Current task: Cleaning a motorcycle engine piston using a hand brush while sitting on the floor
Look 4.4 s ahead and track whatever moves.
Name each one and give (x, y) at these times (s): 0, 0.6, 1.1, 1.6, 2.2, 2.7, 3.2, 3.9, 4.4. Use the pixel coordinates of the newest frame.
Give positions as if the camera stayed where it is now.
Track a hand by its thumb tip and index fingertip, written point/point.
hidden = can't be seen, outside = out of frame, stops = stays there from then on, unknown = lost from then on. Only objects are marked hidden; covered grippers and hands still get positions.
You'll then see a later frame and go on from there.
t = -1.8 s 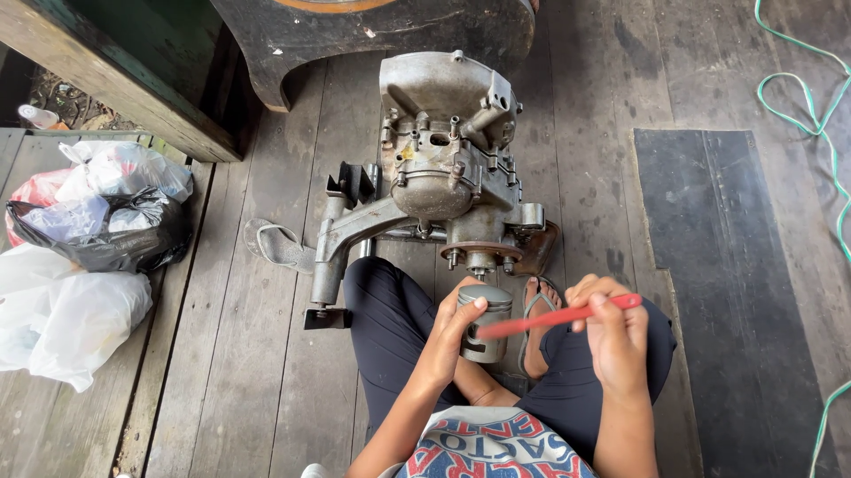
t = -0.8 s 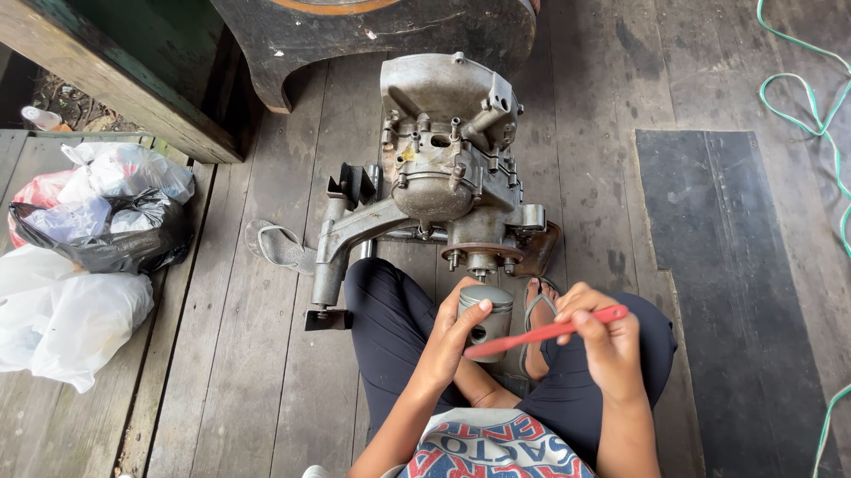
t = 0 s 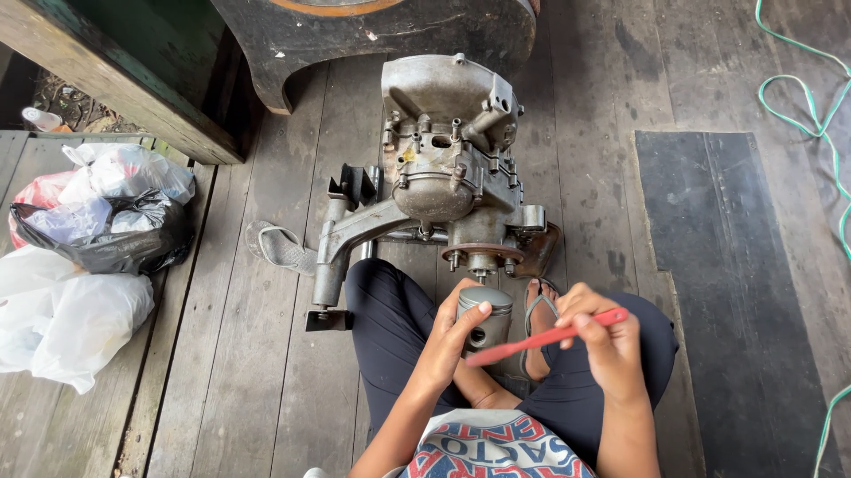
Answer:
silver metal piston: (484, 324) (483, 327) (486, 329) (484, 328) (487, 323) (476, 317) stops
red-handled brush: (548, 337) (549, 331) (555, 320) (559, 319) (601, 360) (523, 320) (515, 328) (544, 331) (522, 324)
left hand: (482, 306)/(490, 307) (473, 302)/(491, 310) (472, 300)/(501, 302) (470, 302)/(496, 294) (471, 294)/(505, 296) (456, 290)/(490, 294) (442, 287)/(480, 286) (441, 287)/(487, 292) (444, 287)/(488, 295)
right hand: (575, 320)/(559, 328) (581, 314)/(566, 320) (590, 305)/(574, 312) (595, 304)/(580, 311) (633, 321)/(632, 312) (550, 311)/(559, 304) (563, 313)/(556, 334) (594, 313)/(594, 341) (573, 315)/(579, 334)

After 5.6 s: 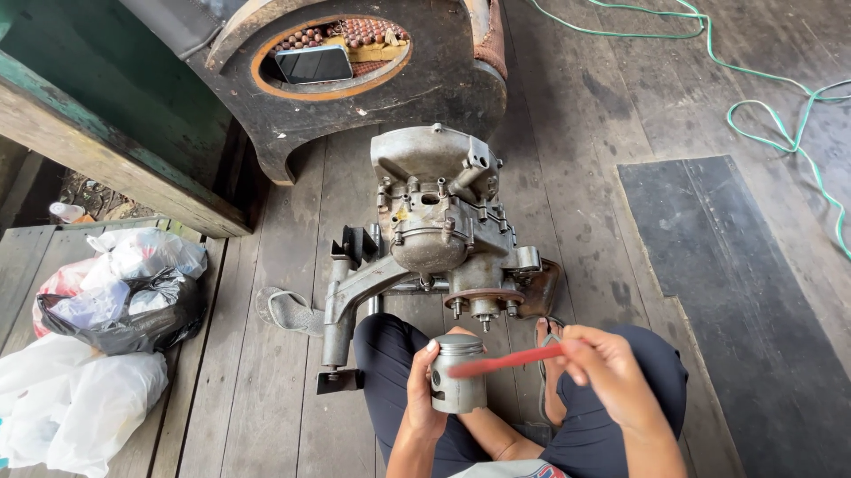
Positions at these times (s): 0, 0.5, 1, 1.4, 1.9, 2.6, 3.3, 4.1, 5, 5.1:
silver metal piston: (459, 373) (459, 373) (457, 371) (453, 373) (457, 368) (467, 379) (476, 375) (482, 380) stops
red-handled brush: (515, 358) (568, 385) (507, 374) (496, 389) (511, 364) (536, 352) (551, 356) (551, 383) (564, 353) (560, 371)
left hand: (431, 345)/(475, 348) (433, 344)/(479, 350) (430, 343)/(474, 346) (425, 345)/(469, 348) (431, 340)/(471, 340) (446, 346)/(485, 353) (454, 342)/(495, 347) (464, 347)/(501, 358) stops
right hand: (570, 346)/(557, 359) (605, 351)/(600, 382) (562, 359)/(553, 371) (544, 354)/(535, 370) (567, 359)/(551, 363) (591, 350)/(580, 349) (611, 347)/(596, 357) (606, 361)/(597, 372) (622, 333)/(612, 347) (613, 345)/(604, 361)

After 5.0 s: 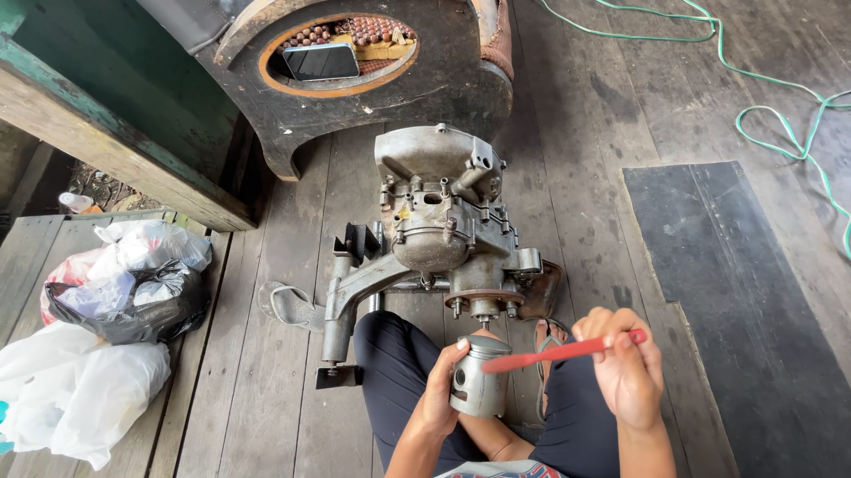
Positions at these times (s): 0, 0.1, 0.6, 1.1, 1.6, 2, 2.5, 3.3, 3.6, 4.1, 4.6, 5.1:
silver metal piston: (480, 376) (482, 376) (488, 381) (492, 376) (507, 382) (495, 384) (463, 387) (475, 395) (489, 396) (525, 392) (518, 390) (480, 394)
red-handled brush: (562, 352) (558, 370) (566, 362) (548, 385) (547, 392) (549, 364) (527, 368) (550, 388) (590, 384) (588, 391) (597, 385) (571, 398)
left hand: (463, 342)/(500, 356) (464, 345)/(501, 357) (471, 348)/(507, 358) (475, 344)/(505, 347) (489, 349)/(522, 358) (476, 351)/(508, 349) (444, 351)/(479, 364) (467, 363)/(493, 379) (480, 363)/(507, 381) (517, 359)/(540, 379) (506, 355)/(534, 363) (461, 358)/(499, 362)
right hand: (621, 334)/(610, 347) (611, 345)/(602, 361) (621, 339)/(610, 354) (600, 363)/(593, 374) (592, 376)/(590, 384) (602, 360)/(593, 364) (577, 356)/(570, 364) (565, 379)/(595, 374) (608, 367)/(634, 366) (606, 381)/(616, 370) (622, 384)/(621, 382) (602, 402)/(601, 393)

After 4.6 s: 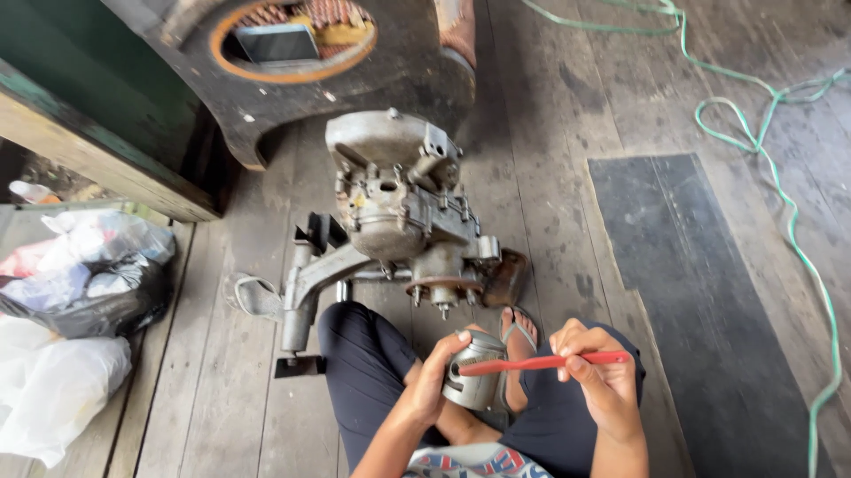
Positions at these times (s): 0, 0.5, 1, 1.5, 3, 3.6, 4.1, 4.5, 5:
silver metal piston: (472, 370) (434, 376) (408, 376) (412, 379) (470, 364) (405, 380) (388, 385) (416, 388) (473, 387)
red-handled brush: (543, 362) (516, 376) (452, 381) (481, 357) (572, 371) (477, 410) (477, 373) (516, 367) (555, 411)
left hand: (461, 336)/(489, 344) (415, 341)/(454, 344) (390, 343)/(428, 353) (395, 345)/(434, 348) (445, 328)/(469, 343) (385, 347)/(431, 351) (367, 349)/(417, 351) (396, 344)/(443, 356) (449, 345)/(500, 355)
right hand: (566, 361)/(565, 359) (544, 378)/(543, 369) (475, 378)/(474, 375) (506, 359)/(506, 357) (587, 386)/(606, 384) (496, 412)/(498, 408) (498, 381)/(504, 377) (540, 370)/(550, 375) (580, 412)/(589, 412)

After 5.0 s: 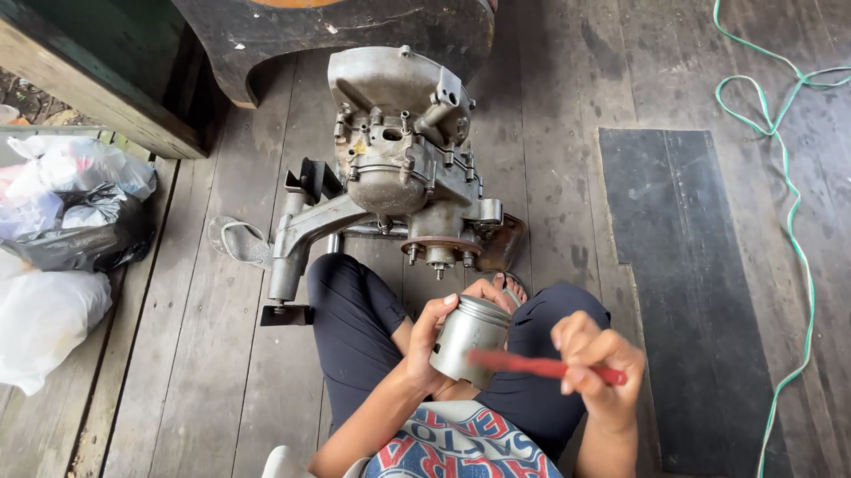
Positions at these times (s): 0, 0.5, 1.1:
silver metal piston: (471, 340) (458, 334) (416, 332)
red-handled brush: (547, 368) (539, 369) (498, 354)
left hand: (451, 299)/(499, 313) (435, 289)/(497, 307) (396, 288)/(452, 308)
right hand: (571, 369)/(580, 371) (562, 371)/(571, 369) (522, 359)/(531, 361)

